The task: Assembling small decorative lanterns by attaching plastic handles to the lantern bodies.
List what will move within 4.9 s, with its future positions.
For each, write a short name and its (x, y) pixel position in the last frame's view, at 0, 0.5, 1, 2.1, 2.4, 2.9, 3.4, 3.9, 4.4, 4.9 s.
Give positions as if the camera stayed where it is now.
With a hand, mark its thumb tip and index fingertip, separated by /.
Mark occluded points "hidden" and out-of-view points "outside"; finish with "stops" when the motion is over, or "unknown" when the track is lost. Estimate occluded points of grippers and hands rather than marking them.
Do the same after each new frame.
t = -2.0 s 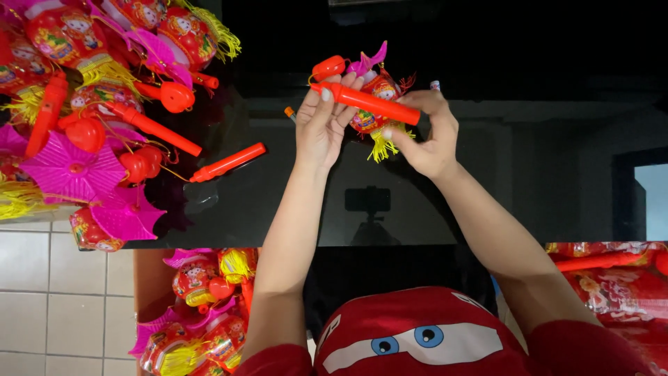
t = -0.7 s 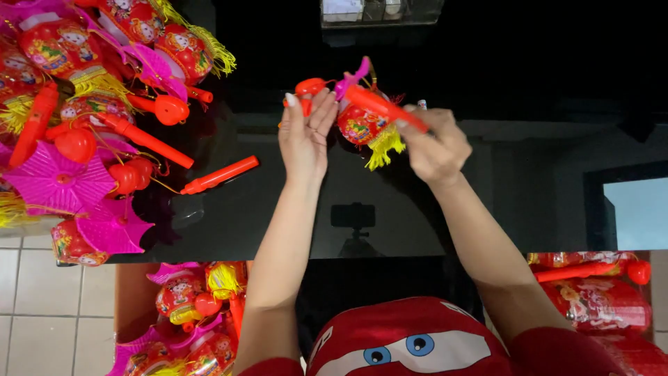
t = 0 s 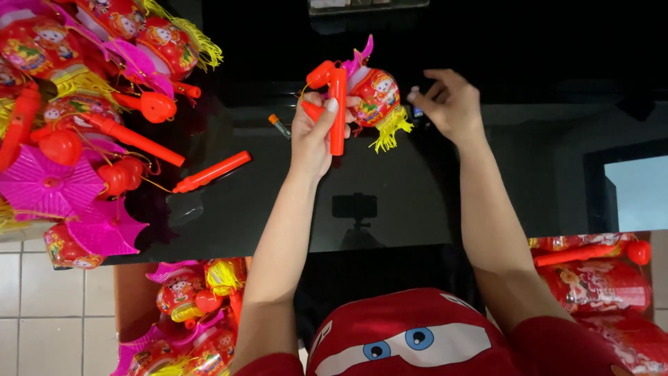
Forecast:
red lantern with pink roof and yellow tassel: (374, 96) (384, 94) (378, 89) (388, 91) (386, 90) (386, 85) (388, 83) (377, 84) stops
red plastic handle tube: (337, 111) (356, 120) (367, 130) (354, 124) (358, 124) (359, 130) (370, 116) (354, 130) (350, 120) (365, 126)
blue and white battery: (415, 102) (424, 79) hidden hidden hidden hidden hidden hidden hidden hidden
gray and orange battery: (280, 126) (280, 126) (280, 126) (363, 75) (373, 95) (364, 99) hidden hidden hidden hidden
left hand: (335, 105)/(322, 103) (358, 123)/(339, 120) (371, 137)/(346, 127) (357, 131)/(332, 125) (359, 135)/(333, 126) (357, 131)/(339, 125) (292, 92)/(309, 78) (318, 97)/(325, 81) (327, 102)/(326, 90) (331, 108)/(327, 92)
right hand: (413, 93)/(427, 75) (425, 92)/(422, 69) (388, 110)/(391, 95) (365, 77)/(375, 59) (375, 98)/(383, 82) (355, 134)/(358, 111) (378, 124)/(373, 110) (348, 131)/(345, 113) (353, 127)/(350, 112) (359, 131)/(364, 112)

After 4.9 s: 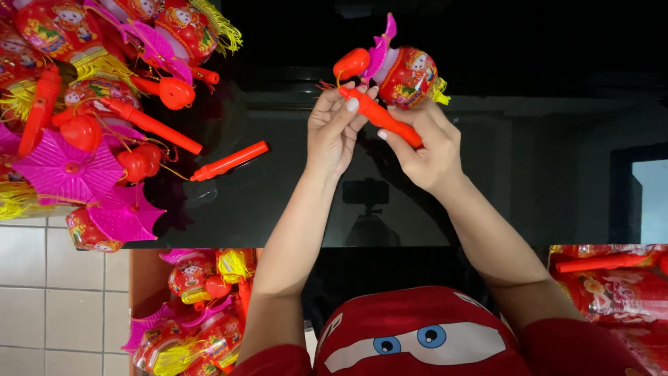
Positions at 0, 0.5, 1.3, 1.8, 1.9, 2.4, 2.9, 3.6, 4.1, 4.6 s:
red lantern with pink roof and yellow tassel: (406, 77) (402, 77) (400, 79) (384, 105) (390, 113) (359, 108) (360, 116) (359, 110) (367, 116) (381, 93)
red plastic handle tube: (390, 123) (380, 124) (377, 125) (422, 131) (444, 132) (427, 113) (420, 119) (421, 116) (415, 119) (429, 105)
left hand: (355, 102)/(351, 84) (355, 105)/(352, 82) (360, 113)/(356, 87) (357, 126)/(341, 94) (385, 156)/(354, 77) (347, 101)/(326, 67) (347, 107)/(334, 71) (340, 105)/(331, 71) (335, 103)/(353, 86) (345, 103)/(338, 88)
right hand: (385, 128)/(391, 109) (390, 129)/(380, 112) (383, 134)/(377, 118) (427, 153)/(415, 128) (445, 150)/(433, 122) (435, 90)/(415, 94) (424, 100)/(419, 102) (425, 96)/(422, 99) (386, 141)/(390, 91) (386, 130)/(411, 71)

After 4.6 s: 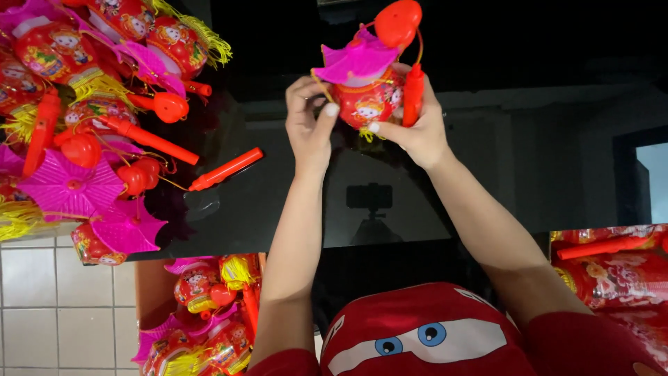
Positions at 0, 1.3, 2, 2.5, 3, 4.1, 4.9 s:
red lantern with pink roof and yellow tassel: (365, 92) (361, 106) (421, 62) (385, 74) (409, 58) (426, 74) (343, 84)
red plastic handle tube: (412, 100) (413, 120) (444, 97) (428, 100) (446, 94) (428, 132) (412, 97)
left hand: (331, 103)/(324, 90) (321, 128)/(321, 71) (381, 133)/(382, 127) (386, 126)/(387, 124) (391, 134)/(394, 117) (381, 126)/(389, 126) (344, 100)/(342, 91)
right hand: (372, 128)/(393, 69) (374, 149)/(413, 72) (441, 96)/(432, 74) (386, 112)/(416, 63) (421, 90)/(444, 48) (455, 101)/(422, 72) (405, 87)/(398, 75)

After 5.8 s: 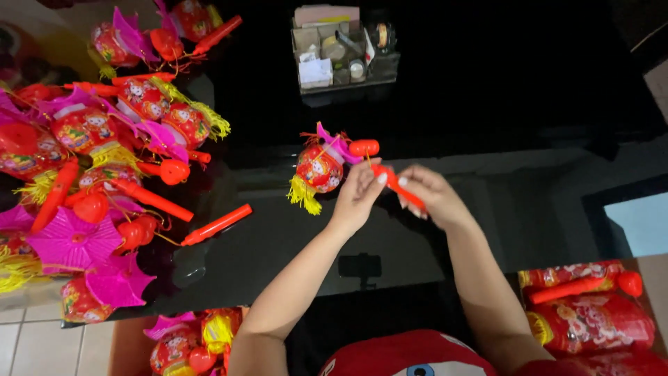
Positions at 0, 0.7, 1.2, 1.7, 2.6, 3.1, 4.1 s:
red lantern with pink roof and yellow tassel: (320, 167) (300, 161) (300, 161) (300, 161) (300, 161) (285, 159) (284, 150)
red plastic handle tube: (403, 191) (390, 177) (400, 182) (403, 182) (395, 186) (378, 199) (418, 133)
left hand: (386, 179)/(380, 166) (361, 165)/(364, 158) (364, 169)/(368, 161) (358, 168)/(364, 159) (357, 167)/(365, 160) (339, 160)/(354, 158) (347, 159)/(364, 163)
right hand: (402, 179)/(398, 184) (414, 176)/(408, 185) (416, 187)/(412, 173) (409, 200)/(414, 173) (398, 194)/(402, 182) (382, 210)/(384, 202) (421, 113)/(414, 120)

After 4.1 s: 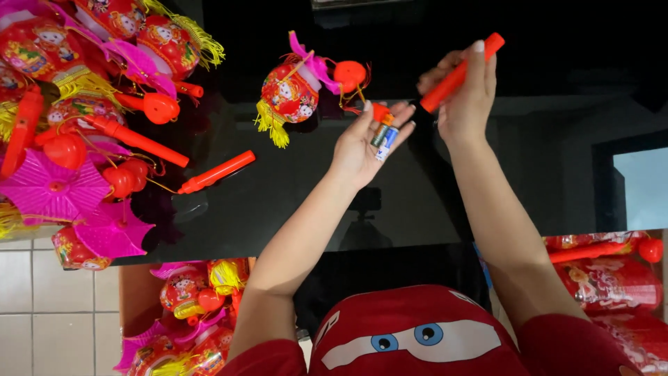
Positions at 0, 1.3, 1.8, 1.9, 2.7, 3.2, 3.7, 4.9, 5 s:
red lantern with pink roof and yellow tassel: (291, 91) (263, 76) (261, 77) (260, 76) (256, 76) (251, 75) (250, 77) (332, 140) (356, 176)
red plastic handle tube: (461, 73) (412, 82) (387, 116) (385, 116) (381, 109) (378, 108) (377, 115) (404, 118) (428, 136)
blue and white battery: (386, 144) (393, 100) (355, 111) stops
left hand: (368, 103)/(387, 108) (356, 91)/(357, 83) (330, 86)/(338, 78) (328, 85)/(336, 77) (330, 85)/(330, 69) (326, 86)/(326, 69) (328, 89)/(329, 72) (333, 188)/(300, 153) (338, 237)/(262, 170)
right hand: (471, 46)/(457, 55) (399, 83)/(400, 72) (379, 127)/(385, 115) (377, 124)/(380, 115) (375, 125)/(393, 100) (381, 121)/(391, 107) (378, 127)/(396, 114) (429, 124)/(422, 103) (453, 135)/(439, 94)

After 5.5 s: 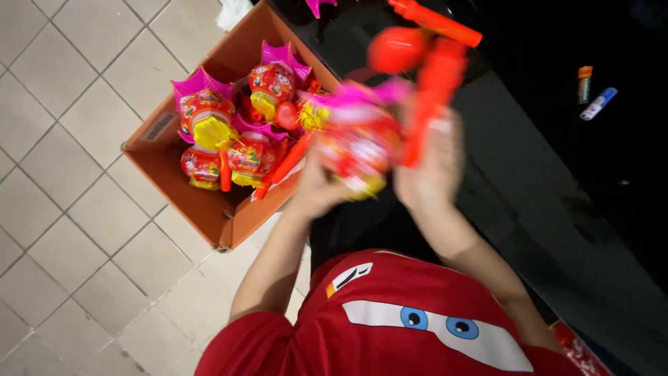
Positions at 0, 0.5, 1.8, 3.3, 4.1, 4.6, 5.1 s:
red lantern with pink roof and yellow tassel: (358, 141) (281, 115) (294, 128) stops
red plastic handle tube: (426, 113) (317, 90) (320, 119) stops
red lantern with pink roof and handle: hidden hidden outside outside outside (655, 88) (664, 101)
left hand: (362, 185)/(349, 133) (295, 128)/(260, 117) (419, 130)/(412, 95) outside outside outside outside
right hand: (428, 118)/(430, 108) (309, 133)/(310, 103) outside outside outside outside outside

